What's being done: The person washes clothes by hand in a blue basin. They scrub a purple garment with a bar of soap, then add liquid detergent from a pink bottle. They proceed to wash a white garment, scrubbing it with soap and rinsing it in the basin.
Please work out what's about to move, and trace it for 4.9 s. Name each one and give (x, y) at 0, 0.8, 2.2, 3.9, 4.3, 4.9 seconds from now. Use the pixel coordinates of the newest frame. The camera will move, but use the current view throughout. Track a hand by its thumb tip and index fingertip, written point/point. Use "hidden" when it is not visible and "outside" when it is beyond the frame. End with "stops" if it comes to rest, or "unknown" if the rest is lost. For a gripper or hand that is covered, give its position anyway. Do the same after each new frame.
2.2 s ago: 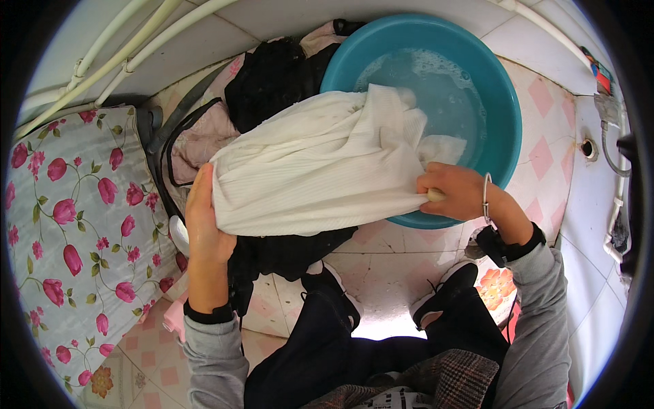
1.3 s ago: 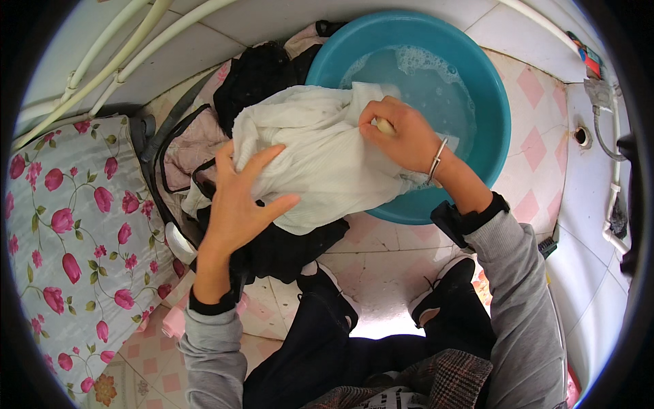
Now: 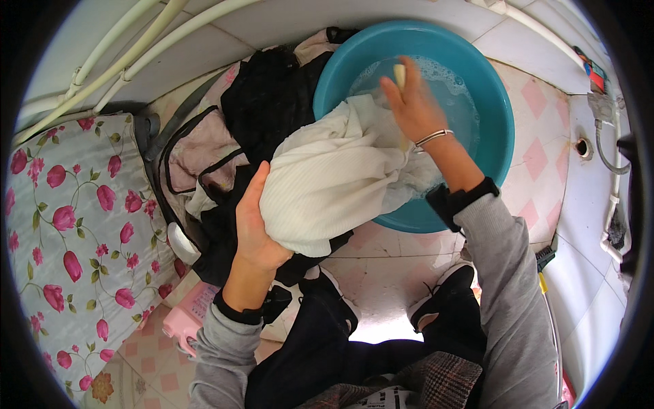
white ribbed garment: (332, 179) (342, 174) (348, 158) (321, 191) (351, 162) (350, 161)
pale yellow soap bar: (401, 78) (449, 73) (275, 191) (351, 118) (278, 198) (286, 211)
left hand: (263, 166)/(305, 157) (277, 189)/(284, 178) (260, 178)/(290, 162) (269, 177)/(314, 162) (261, 177)/(303, 169) (267, 169)/(307, 162)
right hand: (379, 89)/(393, 65) (427, 91)/(439, 65) (277, 198)/(270, 140) (339, 141)/(345, 100) (280, 227)/(269, 159) (280, 221)/(280, 162)

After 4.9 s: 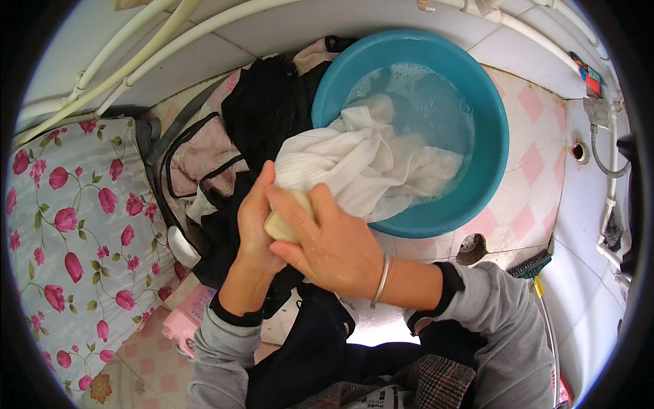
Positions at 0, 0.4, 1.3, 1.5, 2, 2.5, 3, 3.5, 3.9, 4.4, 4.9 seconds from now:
white ribbed garment: (347, 169) (334, 205) (325, 210) (323, 205) (328, 207) (314, 187) (318, 177) (328, 175) (331, 179) (336, 160) (333, 157)
pale yellow soap bar: (286, 217) (328, 138) (340, 190) (346, 190) (374, 163) (374, 84) (353, 159) (413, 116) (412, 108) (308, 197) (300, 205)
left hand: (268, 175)/(306, 169) (286, 180)/(322, 168) (290, 178)/(331, 168) (290, 178)/(332, 168) (272, 187)/(322, 174) (220, 220)/(249, 206) (289, 165)/(275, 161) (284, 175)/(277, 173) (268, 179)/(277, 164) (281, 168)/(312, 165) (275, 170)/(305, 159)
right hand: (280, 225)/(280, 170) (322, 163)/(317, 133) (330, 216)/(320, 163) (327, 213)/(322, 165) (366, 173)/(358, 151) (356, 94)/(352, 74) (335, 169)/(340, 127) (412, 137)/(417, 103) (406, 128)/(410, 103) (312, 223)/(289, 185) (311, 208)/(298, 162)

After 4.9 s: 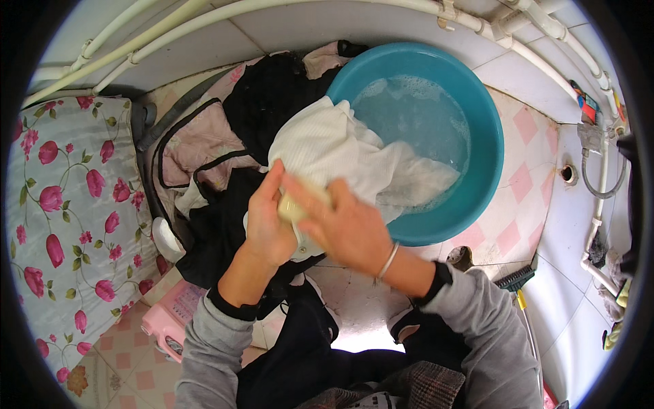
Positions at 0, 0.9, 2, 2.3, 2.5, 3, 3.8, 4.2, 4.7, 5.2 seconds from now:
white ribbed garment: (337, 158) (330, 179) (346, 160) (341, 164) (321, 181) (313, 186) (325, 174) (339, 191) (346, 182) (359, 185)
pale yellow soap bar: (301, 203) (387, 124) (304, 170) (301, 202) (372, 166) (349, 161) (316, 235) stops
black garment: (268, 100) (268, 100) (268, 100) (268, 100) (268, 100) (268, 100) (268, 100) (268, 100) (287, 98) (292, 99)
left hand: (277, 166)/(309, 157) (281, 161)/(318, 153) (278, 160)/(315, 154) (276, 161)/(314, 152) (276, 160)/(314, 148) (283, 167)/(305, 155) (296, 157)/(292, 135) (335, 161)/(326, 149) (348, 156)/(337, 161) (362, 163)/(349, 167)
right hand: (310, 207)/(302, 160) (393, 156)/(396, 120) (317, 209)/(318, 156) (315, 228)/(316, 169) (363, 207)/(379, 154) (346, 214)/(345, 163) (340, 173)/(336, 160) (362, 142)/(346, 151) (361, 137)/(343, 168) (364, 137)/(344, 166)

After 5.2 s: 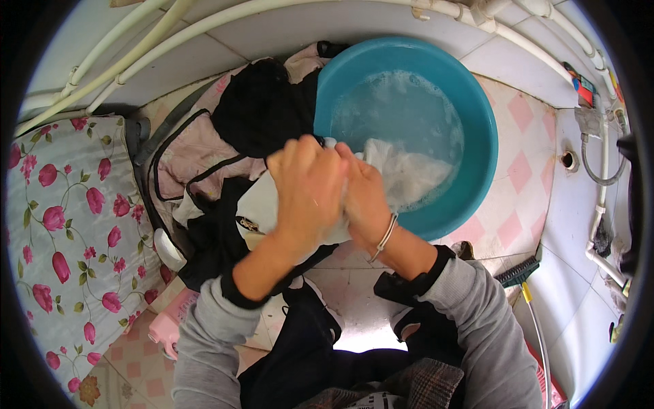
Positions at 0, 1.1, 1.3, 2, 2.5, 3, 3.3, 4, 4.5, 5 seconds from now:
white ribbed garment: (342, 189) (327, 213) (327, 214) (324, 214) (324, 213) (338, 208) (337, 208) (339, 191) stops
black garment: (268, 109) (273, 120) (272, 120) (270, 120) (271, 119) (273, 116) (273, 117) (281, 127) stops
left hand: (343, 168)/(330, 173) (297, 167)/(302, 198) (297, 166)/(302, 198) (293, 166)/(296, 198) (289, 163)/(293, 195) (319, 196)/(311, 181) (313, 194)/(305, 176) (316, 208)/(311, 198) (313, 209)/(313, 201) (317, 213)/(311, 202)
right hand: (345, 140)/(327, 171) (333, 197)/(322, 203) (337, 198)/(322, 199) (332, 207)/(317, 204) (334, 203)/(316, 202) (338, 185)/(327, 187) (340, 187)/(331, 192) (343, 201)/(330, 197) stops

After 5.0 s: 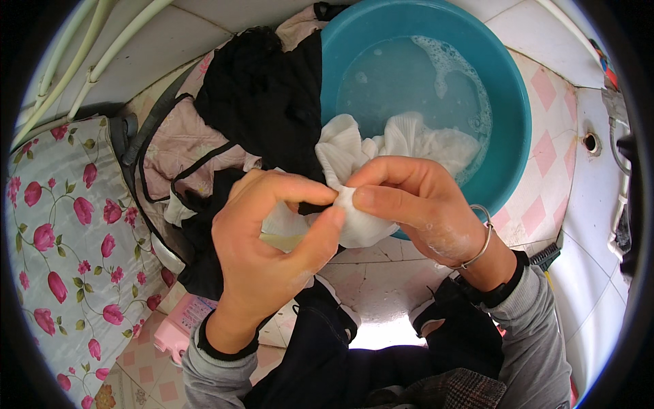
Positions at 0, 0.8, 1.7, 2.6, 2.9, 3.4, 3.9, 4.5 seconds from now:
white ribbed garment: (353, 184) (350, 206) (360, 172) (344, 201) (355, 183) (360, 174) (371, 174) (373, 177)
left hand: (327, 213)/(318, 200) (329, 176)/(314, 169) (376, 179)/(354, 195) (283, 130)/(287, 178) (371, 176)/(340, 193) (375, 171)/(349, 193) (383, 177)/(356, 195) (390, 170)/(362, 191)
right hand: (361, 195)/(344, 198) (359, 176)/(345, 182) (358, 121)/(346, 174) (360, 170)/(342, 167) (348, 155)/(343, 168) (355, 125)/(345, 169) (353, 135)/(343, 178) (361, 126)/(347, 171)

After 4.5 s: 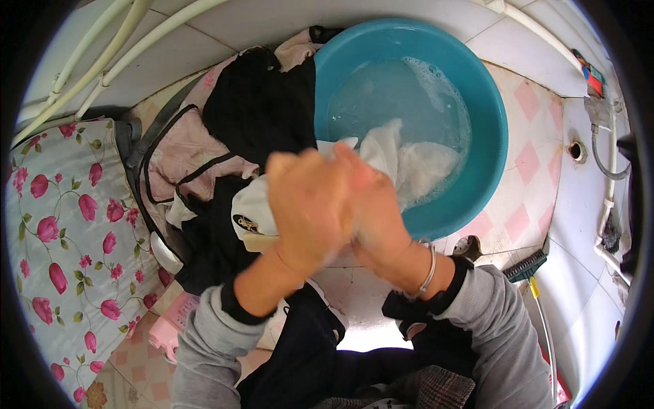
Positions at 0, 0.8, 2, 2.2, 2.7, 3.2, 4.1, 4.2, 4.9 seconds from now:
white ribbed garment: (353, 184) (353, 177) (329, 207) (321, 208) (310, 198) (317, 190) (316, 198) stops
left hand: (367, 178)/(343, 196) (356, 154)/(334, 172) (290, 138)/(280, 186) (289, 138)/(276, 186) (242, 130)/(232, 175) (279, 162)/(276, 186) (282, 159)/(290, 189) (280, 159)/(290, 188) (282, 155)/(296, 182)
right hand: (343, 141)/(331, 179) (344, 163)/(327, 189) (343, 193)/(329, 200) (326, 197)/(320, 202) (342, 176)/(336, 157) (352, 154)/(335, 154) (332, 193)/(322, 194) (327, 198)/(320, 199) (326, 199)/(313, 197)

